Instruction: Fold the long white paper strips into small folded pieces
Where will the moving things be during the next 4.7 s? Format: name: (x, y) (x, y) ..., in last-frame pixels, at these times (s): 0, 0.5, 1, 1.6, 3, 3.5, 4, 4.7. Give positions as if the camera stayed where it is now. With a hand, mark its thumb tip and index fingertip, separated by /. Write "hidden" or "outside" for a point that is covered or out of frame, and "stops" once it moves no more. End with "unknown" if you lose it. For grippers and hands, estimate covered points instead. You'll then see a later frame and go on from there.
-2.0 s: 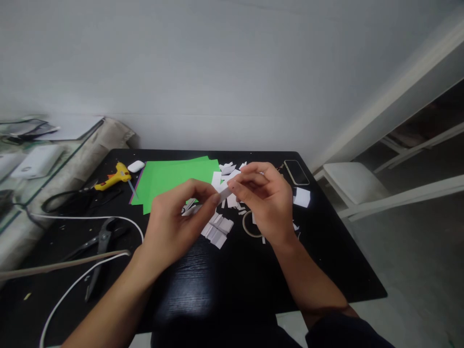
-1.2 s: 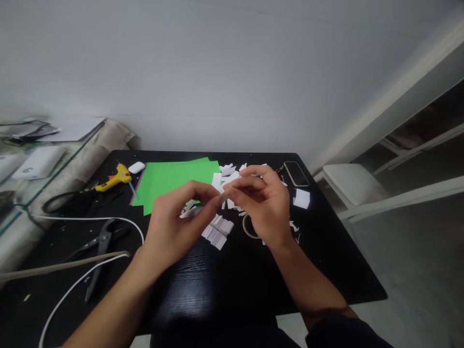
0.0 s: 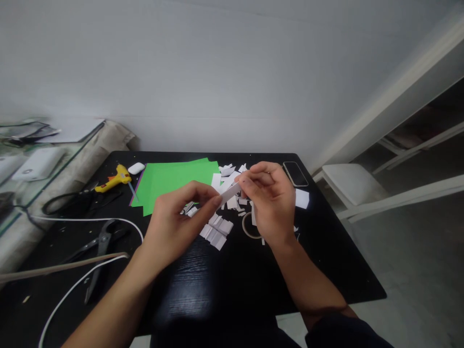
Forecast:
right hand: (239, 177)/(251, 173) (228, 188)/(242, 174) (224, 195)/(237, 166) (225, 190)/(243, 166) (221, 192)/(231, 185) (222, 192)/(231, 184) (220, 194)/(232, 184) (225, 189)/(238, 181)

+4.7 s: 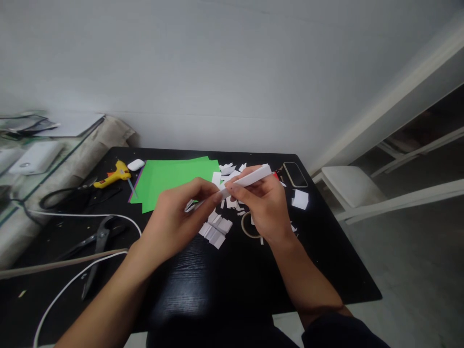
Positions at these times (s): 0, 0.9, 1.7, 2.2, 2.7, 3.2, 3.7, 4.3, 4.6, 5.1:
long creased white paper strip: (228, 189) (234, 185) (234, 181) (192, 191) (212, 198) (221, 210) (223, 219) (228, 228) (232, 240) (243, 247)
left hand: (222, 196)/(219, 200) (220, 200)/(216, 203) (198, 189)/(193, 188) (179, 171)/(159, 147) (196, 181)/(193, 173) (210, 191)/(209, 189) (216, 195)/(212, 194) (220, 199)/(216, 198) (221, 200)/(216, 196) (215, 195)/(216, 190)
right hand: (226, 187)/(239, 180) (236, 180)/(249, 173) (250, 174)/(265, 172) (218, 225)/(216, 194) (209, 203)/(210, 197) (217, 196)/(219, 187) (222, 194)/(220, 191) (223, 189)/(221, 192) (221, 191)/(220, 194) (219, 196)/(215, 185)

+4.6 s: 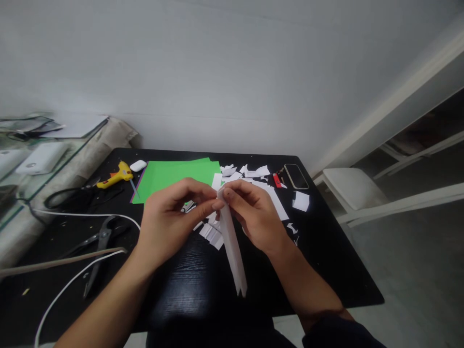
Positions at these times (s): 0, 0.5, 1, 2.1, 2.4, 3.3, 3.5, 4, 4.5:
long creased white paper strip: (231, 241) (242, 248) (242, 246) (228, 219) (229, 218) (223, 207) (217, 201) (214, 239) (211, 276)
left hand: (221, 201)/(216, 197) (215, 197)/(216, 192) (213, 195)/(213, 194) (215, 195)/(216, 197) (214, 196)/(217, 197) (214, 193)/(215, 192) (211, 189)/(211, 192) (207, 241)/(210, 238) (201, 279)/(207, 275)
right hand: (222, 193)/(220, 196) (220, 197)/(215, 187) (218, 199)/(217, 188) (220, 196)/(222, 196) (222, 197)/(222, 196) (215, 201)/(215, 198) (212, 202)/(212, 199) (210, 243)/(207, 244) (215, 277)/(212, 280)

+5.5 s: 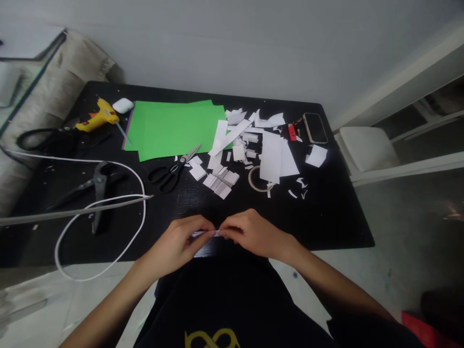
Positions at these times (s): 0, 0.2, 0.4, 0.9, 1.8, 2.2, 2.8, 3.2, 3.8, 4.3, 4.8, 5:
long creased white paper strip: (218, 233) (215, 239) (216, 239) (216, 222) stops
left hand: (213, 232)/(216, 236) (210, 236)/(211, 242) (206, 237)/(207, 242) (201, 229)/(209, 225) (208, 225)/(208, 224) (205, 222)/(207, 226) (206, 223)/(208, 224) (201, 236)/(214, 226) (201, 245)/(214, 229) (193, 247)/(202, 231) stops
right hand: (219, 234)/(216, 237) (220, 240)/(216, 244) (224, 240)/(222, 245) (230, 224)/(221, 227) (218, 222)/(215, 224) (217, 222)/(215, 225) (218, 221)/(215, 224) (218, 220)/(216, 224) (217, 221)/(216, 224) (217, 221)/(215, 224) (221, 237)/(209, 230) (231, 237)/(221, 228)

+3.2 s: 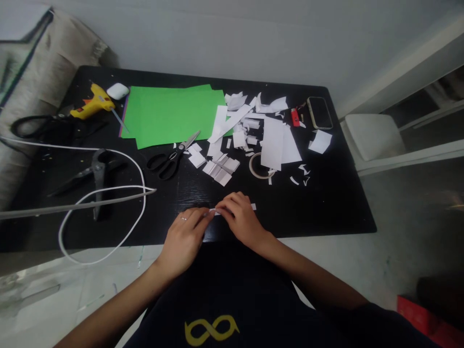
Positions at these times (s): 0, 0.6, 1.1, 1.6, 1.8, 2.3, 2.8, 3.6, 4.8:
left hand: (201, 222)/(215, 212) (202, 231)/(215, 216) (193, 233)/(203, 217) (195, 230)/(202, 217) (194, 230)/(201, 217) (213, 216)/(215, 207) (221, 205)/(221, 207) (220, 204)/(221, 206) (213, 205)/(213, 208)
right hand: (218, 207)/(216, 211) (218, 208)/(216, 211) (218, 208)/(216, 211) (221, 223)/(210, 217) (231, 223)/(221, 215) (234, 211)/(232, 208) (232, 205)/(230, 208) (234, 210)/(225, 208) (229, 224)/(220, 214)

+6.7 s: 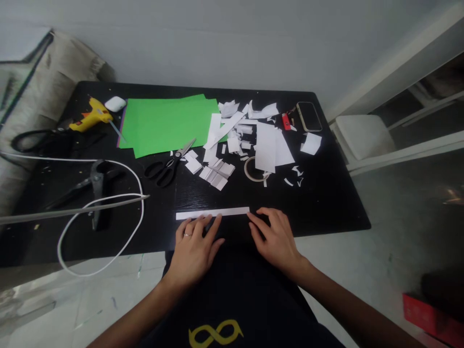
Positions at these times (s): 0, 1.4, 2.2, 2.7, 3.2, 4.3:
long creased white paper strip: (213, 213) (214, 214) (213, 206) (202, 216) (217, 229) (228, 228)
left hand: (217, 236)/(220, 217) (177, 225)/(175, 211) (212, 219)/(211, 217) (207, 218)/(211, 217) (205, 227)/(222, 226) (217, 249)/(229, 242)
right hand: (253, 222)/(247, 214) (223, 216)/(220, 213) (224, 209)/(220, 213) (217, 216)/(210, 213) (237, 192)/(222, 197) (235, 181)/(232, 179)

